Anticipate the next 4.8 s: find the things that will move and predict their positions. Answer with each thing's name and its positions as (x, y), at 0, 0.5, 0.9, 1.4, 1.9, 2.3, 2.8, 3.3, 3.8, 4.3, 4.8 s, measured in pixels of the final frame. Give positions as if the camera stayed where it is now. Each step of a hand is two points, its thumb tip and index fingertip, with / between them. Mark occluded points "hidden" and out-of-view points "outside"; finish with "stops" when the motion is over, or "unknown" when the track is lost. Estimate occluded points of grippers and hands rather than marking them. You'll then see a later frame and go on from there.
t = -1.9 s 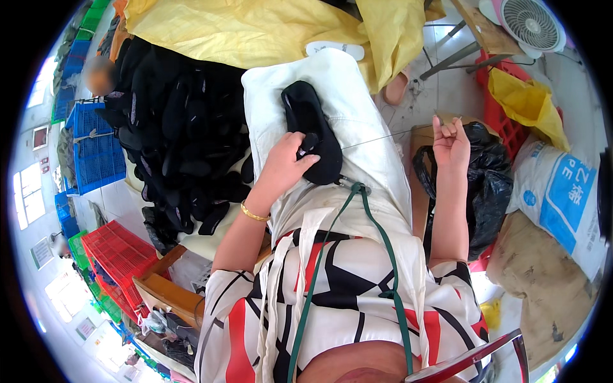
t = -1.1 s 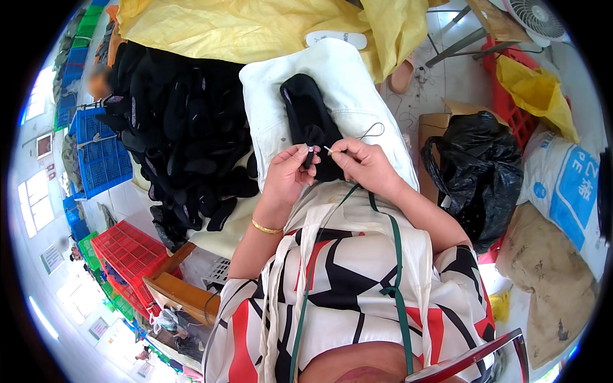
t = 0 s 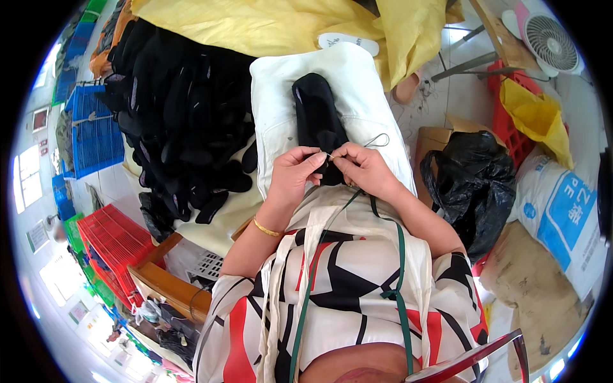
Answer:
black cloth shoe: (319, 122) (319, 122) (319, 122) (319, 122) (319, 122) (319, 134) (312, 137) (316, 138) (321, 140) stops
sewing needle with black thread: (329, 156) (332, 154) (335, 153) (330, 151) (320, 148) (335, 151) (357, 155) (382, 160) (402, 153) (320, 175) (324, 180)
small black bow with pink bead: (323, 155) (324, 152) (327, 151) (324, 150) (323, 156) (310, 161) (315, 166) (325, 187) (319, 187) stops
left hand: (320, 153)/(321, 151) (326, 154)/(326, 153) (324, 152)/(325, 151) (325, 153)/(327, 154) (329, 161)/(329, 161) (313, 168)/(313, 165) (322, 175)/(321, 165) (323, 190)/(323, 182) (318, 189)/(318, 181) (312, 193)/(316, 188) (308, 195)/(314, 187)
right hand: (337, 161)/(334, 163) (336, 157)/(336, 160) (341, 160)/(336, 157) (335, 155)/(334, 148) (331, 134)/(327, 130) (328, 139)/(325, 160) (321, 167)/(323, 169) (402, 125)/(399, 139) (410, 131)/(405, 130) (333, 180)/(331, 175) (336, 184)/(331, 177)

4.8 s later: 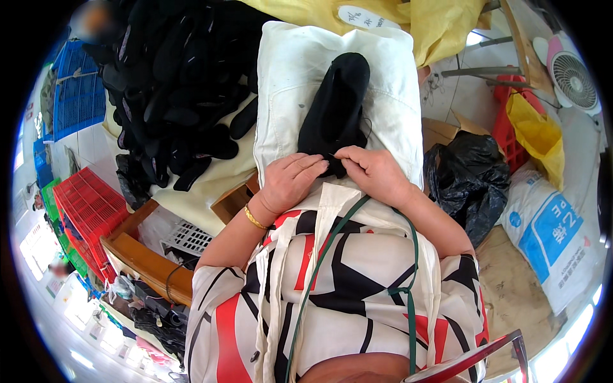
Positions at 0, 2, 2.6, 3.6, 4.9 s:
black cloth shoe: (335, 113) (331, 106) (322, 121) (337, 115) (337, 109)
sewing needle with black thread: (334, 157) hidden hidden (402, 88) (326, 152)
left hand: (314, 172)/(324, 164) (323, 165)/(325, 163) (318, 163)/(317, 158) (324, 158)/(323, 150) (319, 160)/(320, 154)
right hand: (347, 163)/(342, 155) (335, 146)/(339, 136) (323, 139)/(320, 135) (411, 90)/(406, 85) (335, 160)/(337, 152)

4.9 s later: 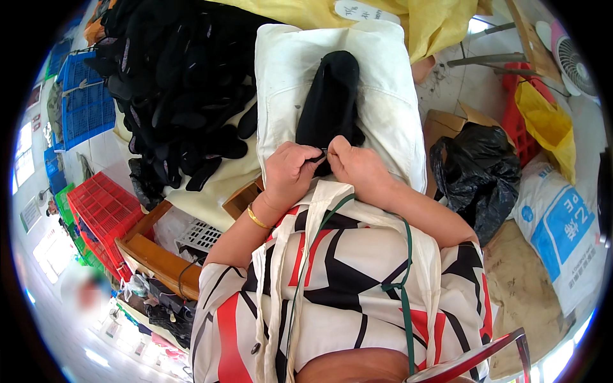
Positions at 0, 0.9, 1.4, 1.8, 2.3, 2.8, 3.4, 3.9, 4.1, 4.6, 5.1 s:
black cloth shoe: (329, 108) (334, 88) (335, 112) (334, 103) (338, 90) (328, 112) (272, 98) (302, 117) stops
sewing needle with black thread: (325, 150) (319, 116) (399, 78) (320, 137) (307, 105) (326, 75) (398, 92) (395, 89) hidden hidden hidden
small black bow with pink bead: (319, 156) (321, 156) (322, 156) (322, 156) (321, 154) (327, 151) (253, 105) (287, 85) (287, 86) (298, 95) (292, 87)
left hand: (317, 159)/(317, 154) (315, 160)/(320, 152) (317, 161)/(318, 152) (319, 159)/(316, 150) (317, 155)/(314, 148) (314, 160)/(295, 151) (226, 85)/(232, 69) (279, 85)/(267, 83) (287, 99)/(274, 86) (293, 104)/(285, 94) (289, 84)/(284, 94)
right hand: (334, 158)/(336, 150) (319, 98)/(320, 113) (407, 84)/(404, 77) (344, 153)/(343, 149) (308, 102)/(305, 120) (344, 70)/(340, 86) (405, 91)/(406, 93) (375, 82)/(378, 77) (300, 76)/(297, 60) (306, 99)/(306, 87) (323, 107)/(341, 104)

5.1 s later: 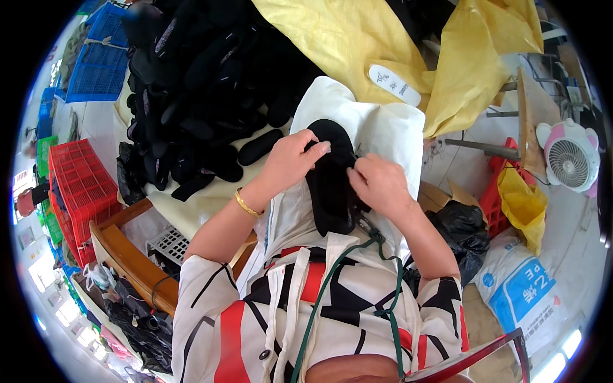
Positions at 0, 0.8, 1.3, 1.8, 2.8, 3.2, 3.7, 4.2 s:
sewing needle with black thread: hidden hidden (340, 163) (351, 213) (347, 169) (331, 159) (329, 155) (326, 153)
right hand: (349, 174)/(364, 176) (352, 171)/(367, 175) (378, 137)/(366, 157) (354, 204)/(356, 204) (350, 182)/(348, 183) (339, 170)/(337, 170) (336, 167)/(339, 164) (337, 164)/(338, 160)

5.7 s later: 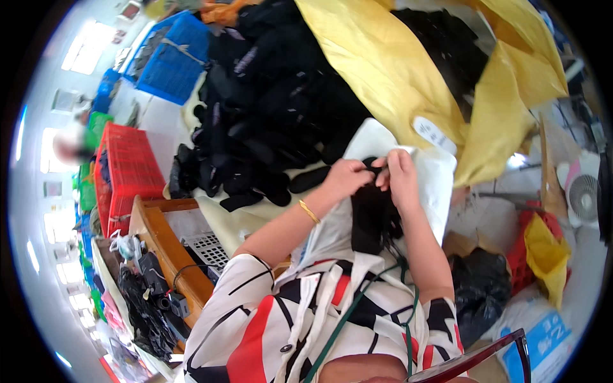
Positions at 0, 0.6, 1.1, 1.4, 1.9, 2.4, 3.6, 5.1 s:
black cloth shoe: (370, 205) (372, 207) (372, 212) (372, 211) (367, 214) (364, 236) (369, 247) (369, 245)
sewing needle with black thread: hidden (459, 185) (430, 166) (413, 156) (392, 178) (391, 236) (401, 243) (455, 256)
small black bow with pink bead: hidden (371, 178) hidden hidden hidden hidden (387, 230) (390, 228)
left hand: (371, 176)/(368, 180) (372, 175)/(361, 183) (373, 189)/(378, 181) (375, 192)/(374, 181) (374, 180)/(377, 169) (382, 211)/(399, 208) (386, 232)/(380, 235) (386, 230)/(382, 222)
right hand: (393, 152)/(386, 158) (455, 186)/(459, 179) (399, 179)/(401, 178) (415, 154)/(414, 158) (399, 171)/(397, 188) (403, 239)/(395, 252) (408, 250)/(409, 249) (461, 255)/(458, 255)

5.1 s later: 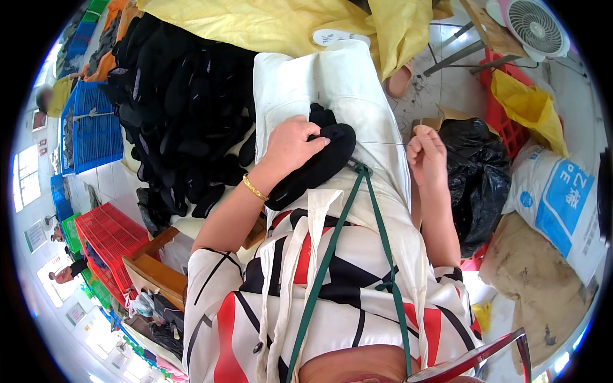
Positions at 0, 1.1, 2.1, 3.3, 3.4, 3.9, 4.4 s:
sewing needle with black thread: (416, 134) (337, 150) (431, 111) hidden hidden hidden (351, 136)
small metal thread snips: (353, 165) (353, 165) (353, 165) (353, 165) (353, 165) (353, 165) (366, 162)
left hand: (323, 143)/(314, 138) (317, 146)/(311, 149) (322, 146)/(320, 144) (335, 135)/(330, 136) (330, 137)/(326, 137) (329, 134)/(325, 133) (327, 133)/(323, 133)
right hand: (421, 130)/(418, 132) (346, 155)/(346, 150) (435, 107)/(432, 110) (404, 104)/(400, 102) (367, 133)/(367, 131) (340, 160)/(358, 149) (360, 176)/(359, 168)

